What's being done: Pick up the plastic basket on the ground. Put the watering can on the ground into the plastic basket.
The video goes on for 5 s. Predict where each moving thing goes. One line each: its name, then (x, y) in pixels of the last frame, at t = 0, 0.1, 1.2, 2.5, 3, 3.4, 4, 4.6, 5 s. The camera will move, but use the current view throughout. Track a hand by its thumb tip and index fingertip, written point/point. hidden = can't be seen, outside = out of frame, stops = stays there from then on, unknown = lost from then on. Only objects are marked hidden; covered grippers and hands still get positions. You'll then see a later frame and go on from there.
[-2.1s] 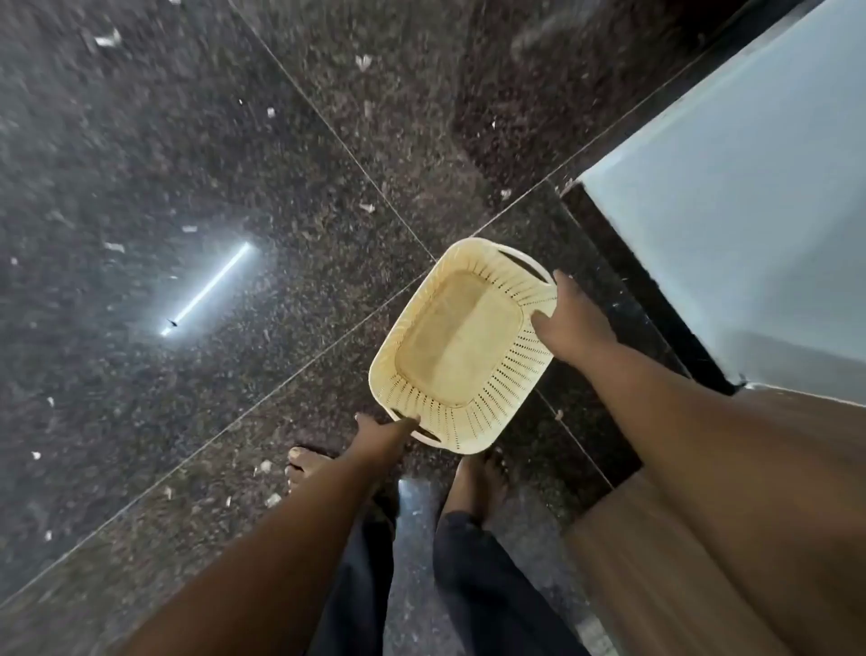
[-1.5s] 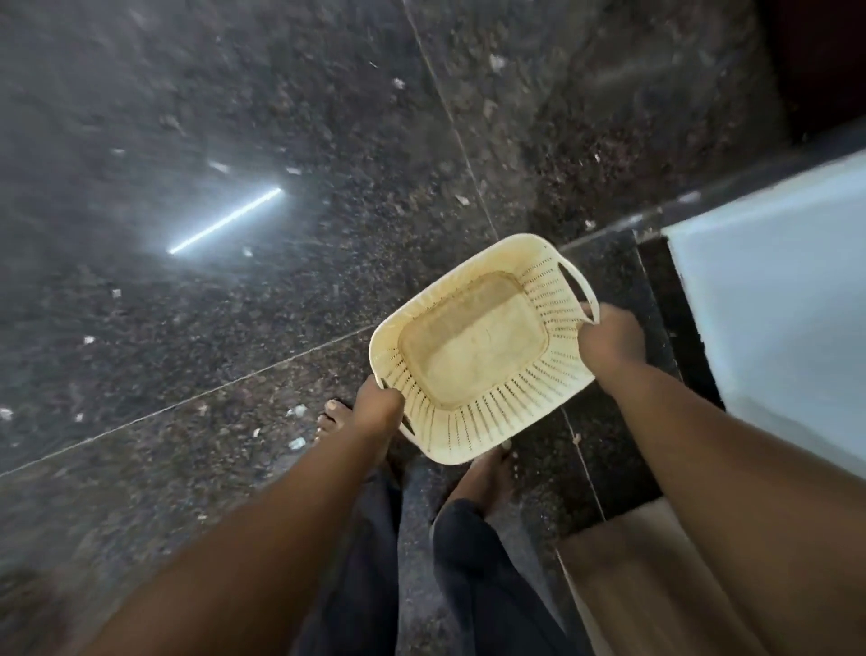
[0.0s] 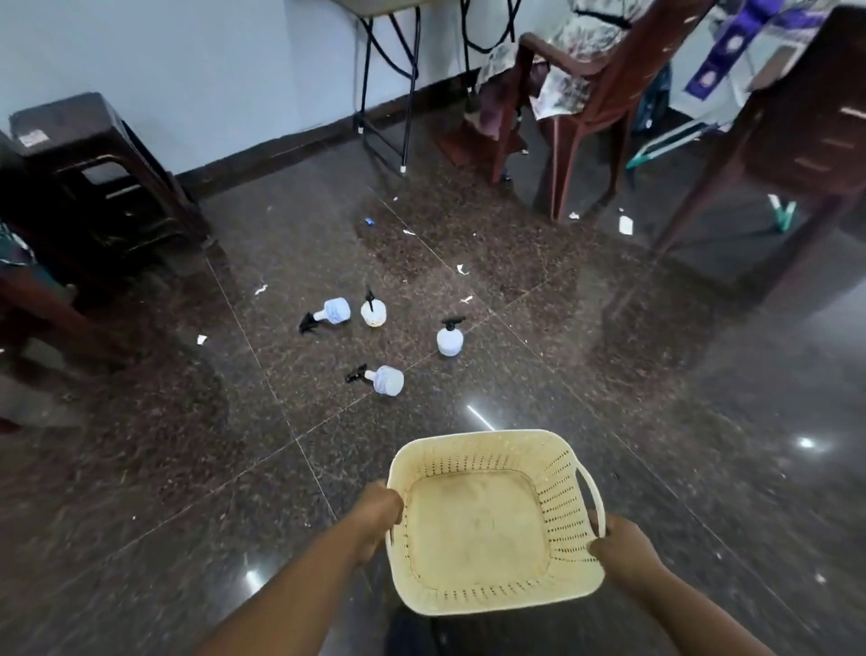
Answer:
cream plastic basket: (490, 522) (479, 481) (459, 374) (453, 378) stops
white spray bottle with black trigger: (384, 380) (384, 380) (384, 380) (387, 392) (395, 337) (441, 362) (448, 357) hidden hidden
white spray bottle with black trigger: (449, 339) (449, 339) (449, 339) (453, 334) (478, 327) (470, 368) (470, 363) hidden hidden
left hand: (394, 518)/(410, 507) (388, 469)/(402, 459) (418, 352)/(417, 352) (373, 383)/(377, 375) (393, 329)/(381, 336) (444, 355)/(438, 359) (447, 330)/(443, 345) (325, 318)/(321, 324) (314, 323)/(315, 308)
right hand: (600, 556)/(577, 542) (581, 512)/(562, 504) (498, 384)/(500, 384) (451, 320)/(449, 319) (472, 308)/(475, 302) (468, 348)/(466, 346) (466, 343)/(468, 340) (366, 293)/(369, 280) (365, 301)/(366, 286)

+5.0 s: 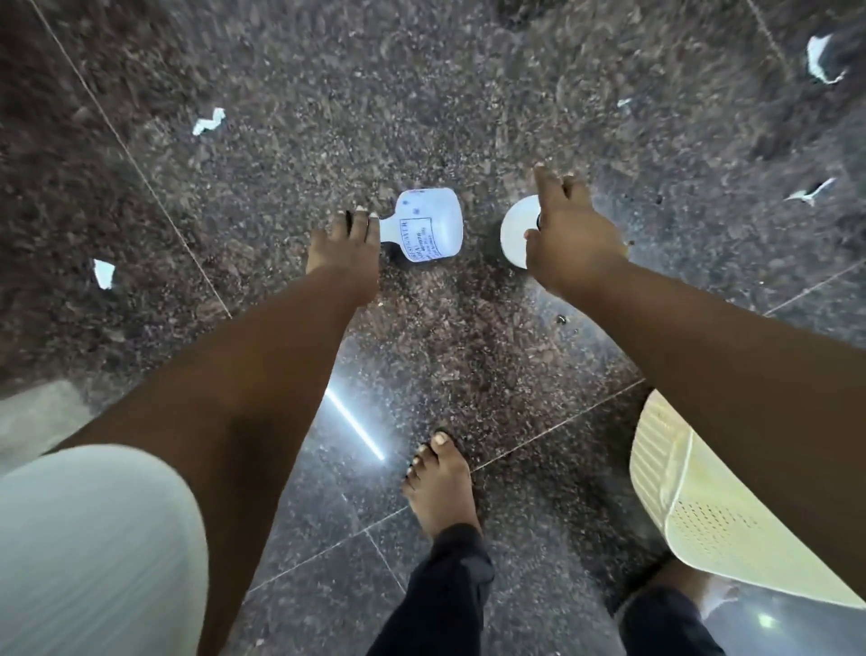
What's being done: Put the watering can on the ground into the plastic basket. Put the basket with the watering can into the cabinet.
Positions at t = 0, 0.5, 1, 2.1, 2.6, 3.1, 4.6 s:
cream plastic basket: (731, 507) (731, 507) (731, 507) (731, 507) (731, 507) (755, 466) hidden
white spray bottle with blue print: (422, 225) (434, 233) (720, 580) (759, 500) (421, 566) stops
white spray bottle with yellowish base: (522, 231) (528, 241) outside (751, 487) (360, 567) stops
left hand: (371, 270)/(367, 214) (414, 285)/(389, 272) (727, 632)/outside (762, 517)/(760, 545) (749, 467)/(700, 428) (666, 461)/(667, 453) unknown
right hand: (538, 239)/(542, 170) (560, 253)/(532, 215) outside (845, 587)/(807, 543) outside outside unknown

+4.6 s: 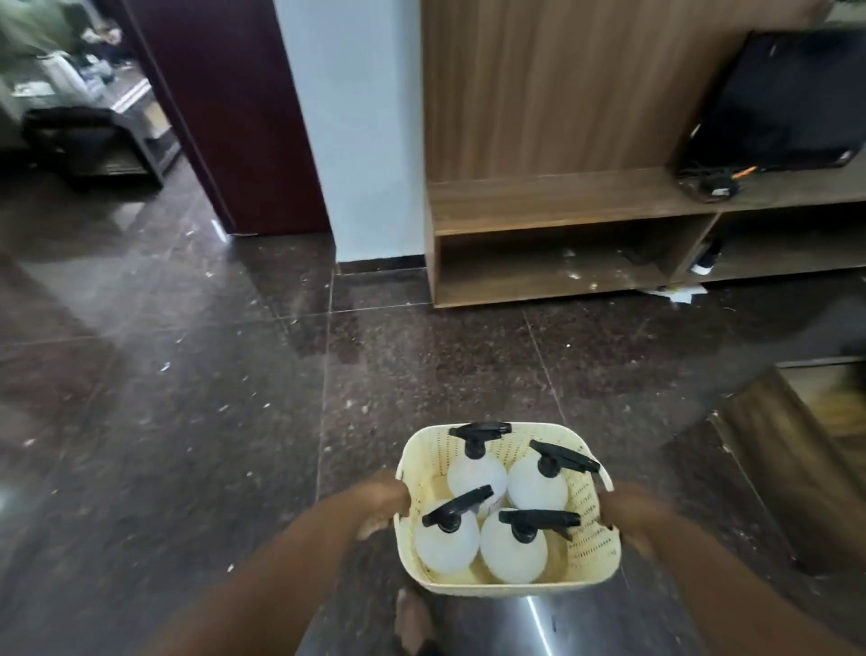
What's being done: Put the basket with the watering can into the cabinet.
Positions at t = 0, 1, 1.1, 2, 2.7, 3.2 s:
cream plastic basket: (503, 511) (564, 331) (553, 320) (485, 267) (485, 264) (479, 248)
left hand: (401, 511)/(418, 499) (506, 334)/(511, 336) (500, 323)/(505, 325) (449, 260)/(443, 263) (480, 285)/(469, 267) (475, 268)/(462, 248)
right hand: (606, 513)/(599, 517) (619, 330)/(606, 335) (601, 317)/(595, 325) (512, 253)/(511, 253) (490, 288)/(490, 268) (483, 272)/(481, 246)

